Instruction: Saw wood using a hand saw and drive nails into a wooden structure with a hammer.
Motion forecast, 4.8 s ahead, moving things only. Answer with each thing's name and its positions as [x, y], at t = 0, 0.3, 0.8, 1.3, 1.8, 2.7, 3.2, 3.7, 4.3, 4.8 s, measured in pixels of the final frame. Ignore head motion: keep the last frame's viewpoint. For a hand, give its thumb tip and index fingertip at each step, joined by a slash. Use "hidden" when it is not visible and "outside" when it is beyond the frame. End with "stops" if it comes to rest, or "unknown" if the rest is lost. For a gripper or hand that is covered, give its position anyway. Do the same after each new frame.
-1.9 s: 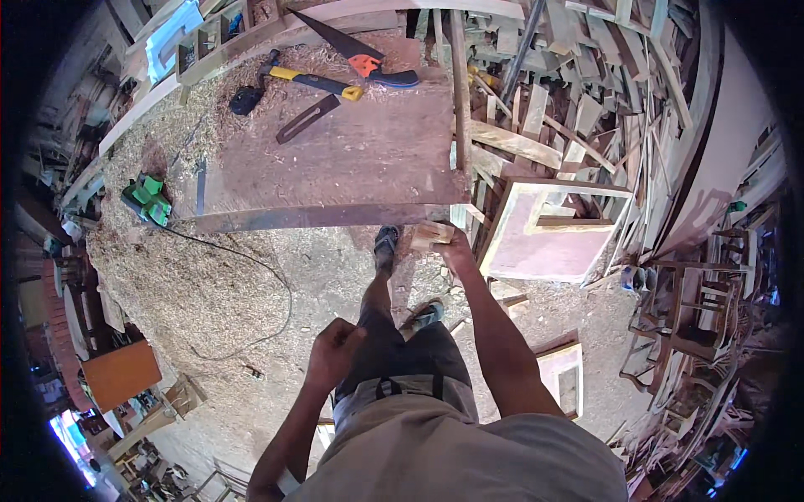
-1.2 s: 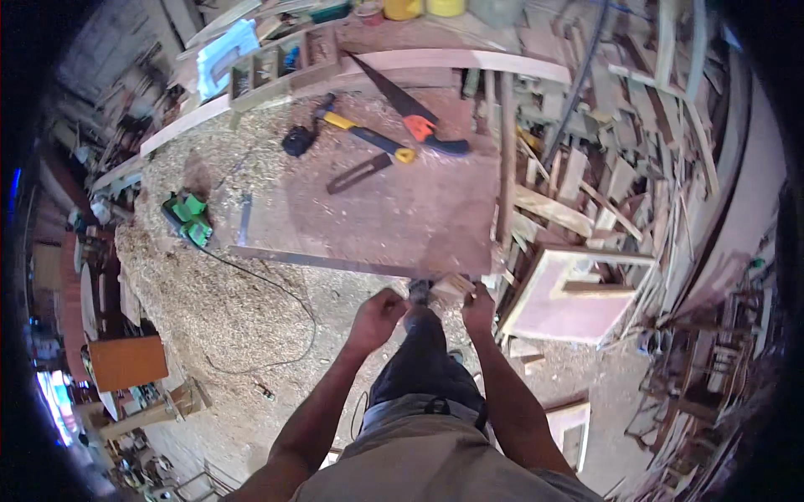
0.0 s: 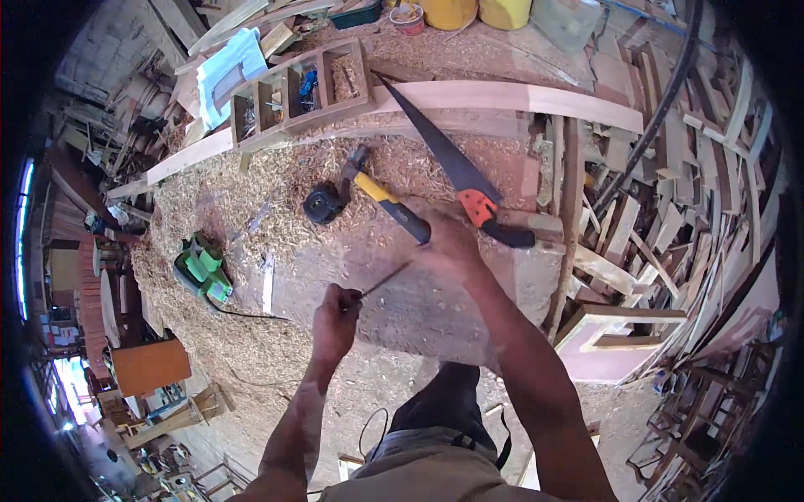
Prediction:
claw hammer with yellow and black handle: [387, 201] [454, 300] [535, 489] [509, 481] [517, 471] [517, 467] [557, 459] [548, 428] [558, 459] [512, 478]
flat slotted metal plane blade: [381, 282] [390, 302] [412, 301] [525, 370] [524, 356] [523, 347] [524, 362] [524, 363] [524, 364] [527, 348]
left hand: [356, 303]/[349, 301] [376, 298]/[375, 293] [416, 296]/[420, 291] [523, 370]/[521, 363] [515, 358]/[514, 345] [512, 347]/[512, 338] [517, 365]/[519, 357] [509, 368]/[512, 357] [516, 363]/[522, 360] [514, 350]/[513, 341]
right hand: [419, 250]/[424, 220] [474, 365]/[486, 346] [532, 474]/[532, 473] [502, 469]/[501, 468] [510, 457]/[508, 457] [513, 452]/[511, 453] [557, 438]/[559, 438] [545, 415]/[555, 411] [559, 438]/[563, 437] [509, 466]/[513, 467]

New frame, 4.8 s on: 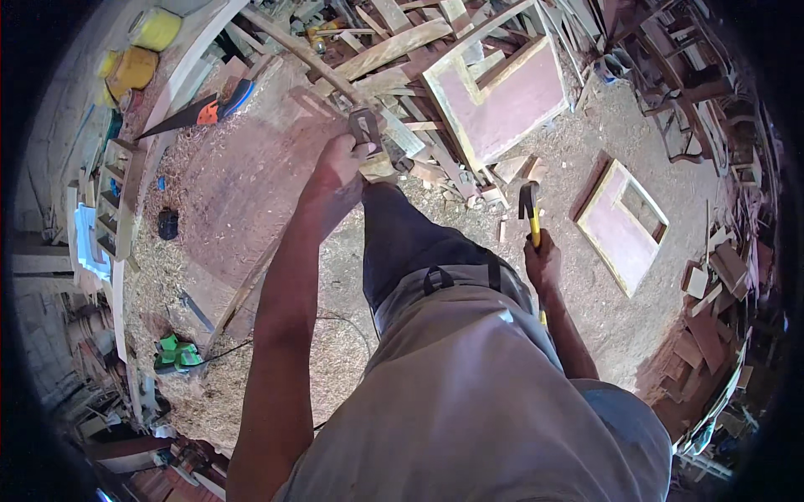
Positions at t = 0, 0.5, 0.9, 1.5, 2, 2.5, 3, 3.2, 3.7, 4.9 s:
claw hammer with yellow and black handle: [536, 243] [527, 233] [521, 232] [498, 187] [429, 127] [453, 122] [443, 144] [451, 151] [492, 179] [504, 206]
flat slotted metal plane blade: [366, 132] [364, 127] [362, 127] [362, 134] hidden hidden hidden hidden [355, 165] [358, 147]
left hand: [368, 147]/[364, 146] [373, 142]/[370, 141] [372, 141]/[368, 140] [369, 149]/[365, 146] [376, 155]/[373, 148] [367, 158]/[369, 153] [367, 164]/[373, 154] [370, 162]/[368, 152] [353, 174]/[353, 167] [357, 161]/[354, 160]
right hand: [529, 242]/[534, 238] [518, 230]/[525, 223] [511, 228]/[520, 220] [486, 187]/[494, 175] [428, 133]/[426, 118] [443, 130]/[444, 104] [438, 149]/[439, 136] [447, 153]/[446, 140] [487, 184]/[491, 170] [495, 203]/[500, 193]

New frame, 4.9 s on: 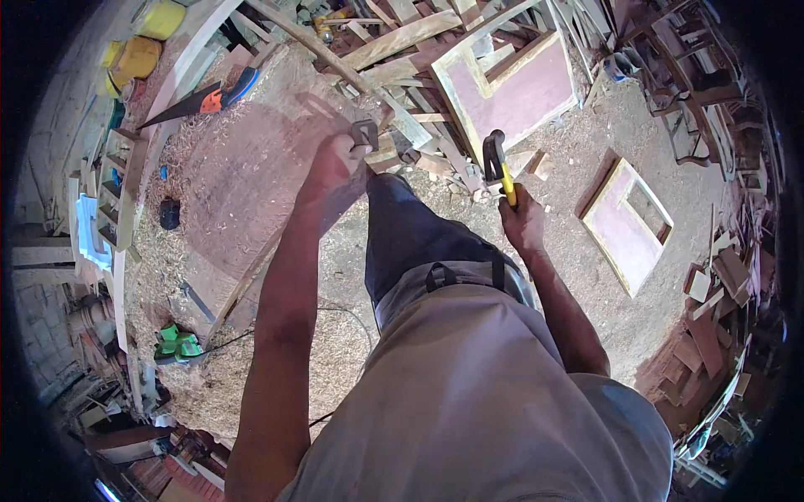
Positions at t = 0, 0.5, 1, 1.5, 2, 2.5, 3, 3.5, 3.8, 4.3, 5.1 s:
claw hammer with yellow and black handle: [511, 201] [511, 206] [503, 207] [497, 202] [483, 174] [508, 203] [497, 192] [436, 131] [434, 129] [428, 127] [477, 157]
left hand: [363, 151]/[360, 150] [359, 143]/[359, 137] [360, 143]/[357, 138] [365, 144]/[358, 140] [363, 141]/[361, 134] [366, 141]/[361, 135] [363, 144]/[361, 137] [363, 147]/[355, 142] [361, 139]/[362, 133] [350, 133]/[360, 125] [371, 172]/[368, 157]
right hand: [502, 198]/[508, 188] [501, 205]/[505, 197] [492, 207]/[497, 200] [486, 201]/[492, 194] [471, 174]/[476, 167] [497, 202]/[502, 197] [486, 189]/[493, 185] [430, 128]/[428, 116] [429, 134]/[421, 107] [427, 132]/[424, 116] [472, 169]/[476, 149]

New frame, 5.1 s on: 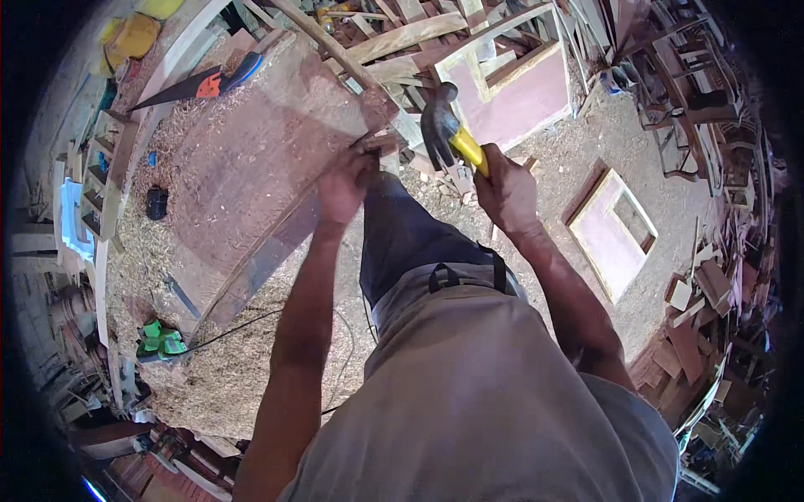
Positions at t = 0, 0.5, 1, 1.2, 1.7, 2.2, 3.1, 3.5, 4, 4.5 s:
claw hammer with yellow and black handle: [482, 163] [474, 157] [463, 152] [461, 147] [432, 140] [427, 133] [454, 119] [447, 120] [447, 140] [467, 123]
flat slotted metal plane blade: [368, 142] [353, 132] [347, 132] [348, 131] hidden hidden [359, 136] [356, 136] [361, 136] [365, 137]
left hand: [371, 171]/[369, 155] [368, 147]/[368, 141] [355, 145]/[359, 139] [356, 146]/[360, 139] [356, 156]/[357, 139] [364, 150]/[365, 131] [364, 143]/[368, 131] [363, 143]/[365, 131] [360, 149]/[362, 134] [368, 147]/[372, 134]
right hand: [477, 174]/[482, 155] [468, 165]/[475, 148] [455, 160]/[463, 145] [453, 155]/[461, 140] [425, 145]/[420, 129] [424, 131]/[418, 118] [446, 126]/[446, 104] [428, 123]/[439, 100] [440, 140]/[442, 128] [457, 132]/[465, 113]

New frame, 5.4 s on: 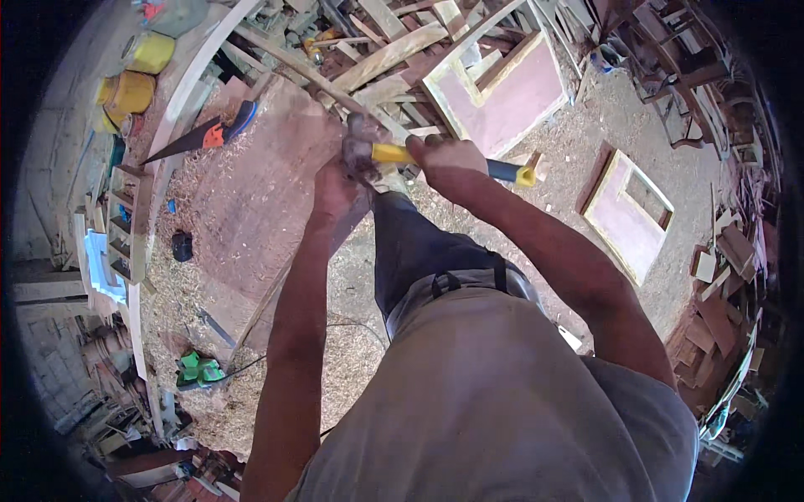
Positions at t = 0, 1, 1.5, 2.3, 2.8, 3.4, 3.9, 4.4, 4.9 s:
claw hammer with yellow and black handle: [430, 158] [495, 151] [497, 164] [472, 158] [433, 155] [443, 161] [467, 140] [463, 119] [452, 158]
flat slotted metal plane blade: hidden [369, 178] [380, 171] [372, 168] hidden hidden [372, 169] [381, 157] [363, 176]
left hand: [361, 164]/[365, 157] [367, 185]/[369, 174] [369, 166]/[370, 163] [371, 175]/[373, 160] [367, 180]/[374, 166] [368, 174]/[369, 168] [374, 173]/[381, 160] [384, 166]/[376, 167] [383, 167]/[377, 165]
right hand: [423, 165]/[422, 150] [487, 157]/[492, 144] [488, 166]/[494, 157] [461, 167]/[463, 145] [430, 154]/[421, 140] [434, 158]/[431, 151] [460, 148]/[466, 134] [447, 130]/[453, 108] [449, 157]/[445, 145]

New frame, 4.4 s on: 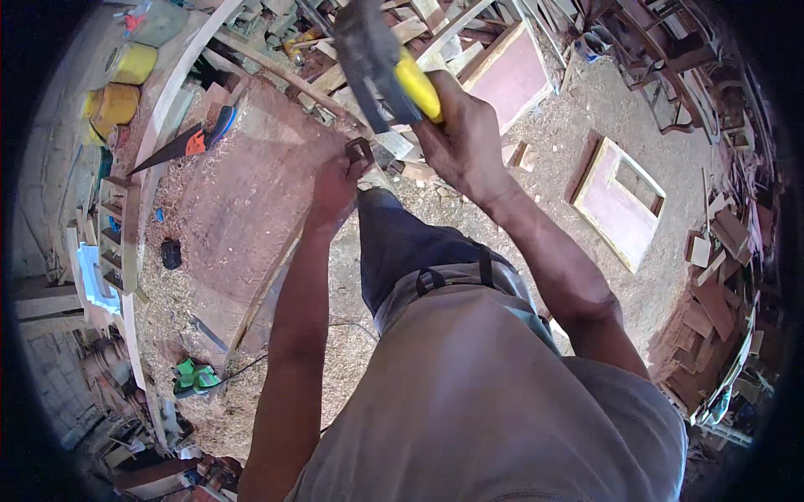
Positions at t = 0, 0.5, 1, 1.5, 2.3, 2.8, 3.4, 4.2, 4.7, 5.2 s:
claw hammer with yellow and black handle: [435, 110] [430, 151] [400, 112] [192, 196] stops
flat slotted metal plane blade: [359, 154] [342, 174] [325, 196] [200, 231] [198, 226] [198, 226] [198, 226] hidden hidden hidden
hand saw with orange and black handle: [185, 144] [185, 144] [185, 144] [185, 144] [185, 144] [185, 144] [183, 148] [255, 40] [305, 84] [289, 79]
light wooden plank: [373, 177] [373, 177] [373, 177] [370, 187] [363, 205] [309, 235] [276, 266] [239, 188] [229, 180] [230, 183]
left hand: [364, 163]/[356, 165] [363, 164]/[358, 163] [341, 203]/[343, 187] [208, 231]/[216, 226] [280, 238]/[282, 235] [330, 255]/[285, 223] [294, 263]/[278, 228] [260, 187]/[226, 160] [266, 83]/[246, 80] [266, 88]/[254, 93]
right hand: [419, 122]/[423, 99] [426, 151]/[422, 138] [398, 118]/[395, 100] [272, 170]/[270, 162] [372, 218]/[376, 203] [340, 73]/[357, 89] [224, 175]/[217, 155] [309, 69]/[314, 47] [358, 106]/[358, 94] [328, 95]/[329, 88]

